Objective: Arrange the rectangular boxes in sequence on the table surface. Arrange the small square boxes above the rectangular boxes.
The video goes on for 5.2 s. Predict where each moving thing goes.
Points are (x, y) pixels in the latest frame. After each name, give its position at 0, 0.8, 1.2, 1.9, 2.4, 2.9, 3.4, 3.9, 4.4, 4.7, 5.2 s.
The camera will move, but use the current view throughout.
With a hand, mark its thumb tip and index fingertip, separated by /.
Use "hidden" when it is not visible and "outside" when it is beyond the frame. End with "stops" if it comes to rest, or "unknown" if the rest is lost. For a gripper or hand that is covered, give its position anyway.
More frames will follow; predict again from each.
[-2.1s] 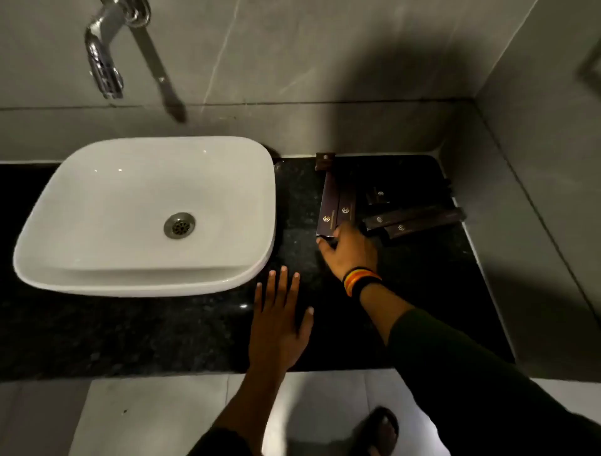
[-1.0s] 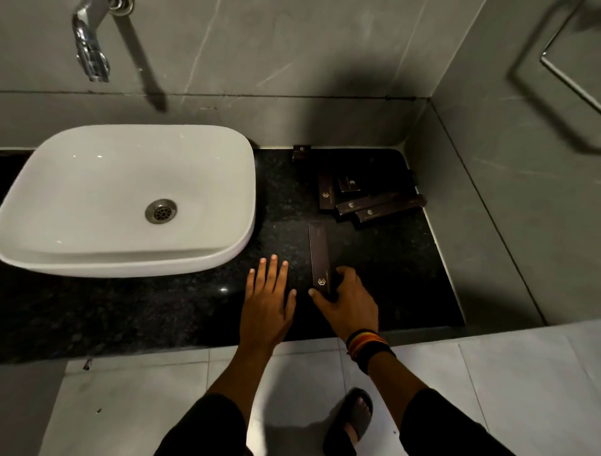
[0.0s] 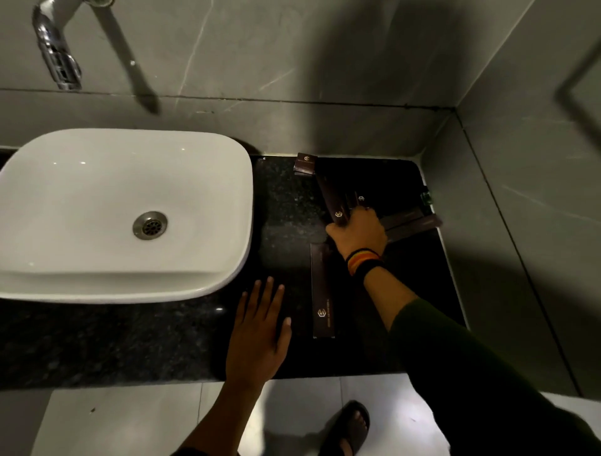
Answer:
long brown rectangular box: (332, 199) (355, 295) (348, 280) (350, 281) stops
slim brown rectangular box: (402, 218) (402, 218) (402, 218) (402, 218) (402, 218) (414, 213) (388, 265) (390, 289) stops
slim brown rectangular box: (413, 227) (413, 227) (413, 227) (413, 227) (413, 227) (413, 227) (413, 227) (429, 269) (429, 277) (427, 281) hidden
right hand: (330, 225)/(347, 222) (347, 336)/(364, 336) (313, 322)/(338, 308) (344, 316)/(363, 309) (364, 241)/(375, 235) (371, 221)/(402, 209) (379, 294)/(395, 294) (408, 284)/(429, 286) (417, 307)/(429, 307) (421, 302)/(442, 298) (361, 212)/(363, 191)

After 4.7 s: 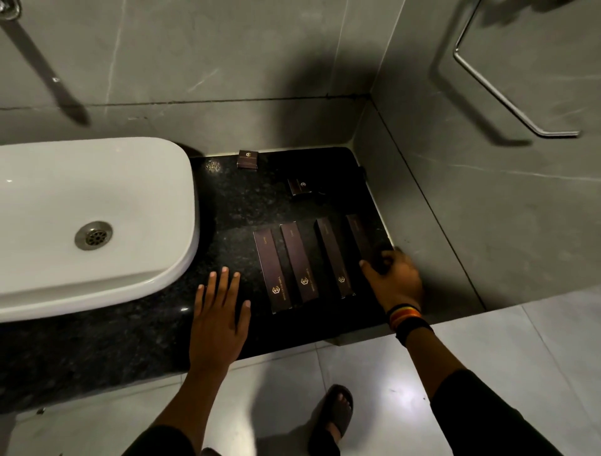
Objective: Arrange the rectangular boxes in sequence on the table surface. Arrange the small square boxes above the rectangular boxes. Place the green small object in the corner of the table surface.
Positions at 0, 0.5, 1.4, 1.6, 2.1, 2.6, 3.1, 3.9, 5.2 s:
small square brown box: (300, 186) (299, 185) (254, 211) stops
small square brown box: (247, 160) (247, 160) (247, 160) (247, 160) (250, 167) (287, 203) (284, 208) stops
small green bottle: hidden hidden hidden hidden hidden hidden (317, 173) (317, 201) (314, 209)
small green bottle: (362, 174) (362, 174) (362, 174) (362, 174) (362, 174) (362, 174) (362, 174) (362, 174) (356, 195)
right hand: (362, 264)/(381, 259) (301, 195)/(302, 177) (258, 216)/(254, 184) (264, 179)/(266, 154) (252, 177)/(253, 156) (293, 213)/(287, 180) (306, 183)/(309, 159) (318, 212)/(310, 194) (354, 201)/(358, 196)

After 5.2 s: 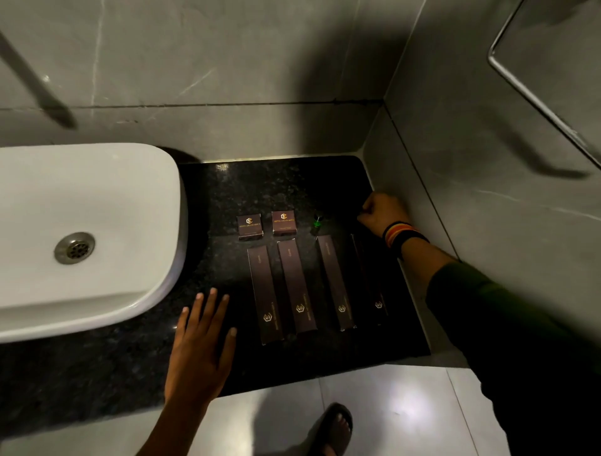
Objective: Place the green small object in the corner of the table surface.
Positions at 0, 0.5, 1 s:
small green bottle: (364, 211) (358, 206) (349, 214)
right hand: (361, 217)/(365, 212) (352, 216)/(356, 204) (347, 225)/(344, 212)

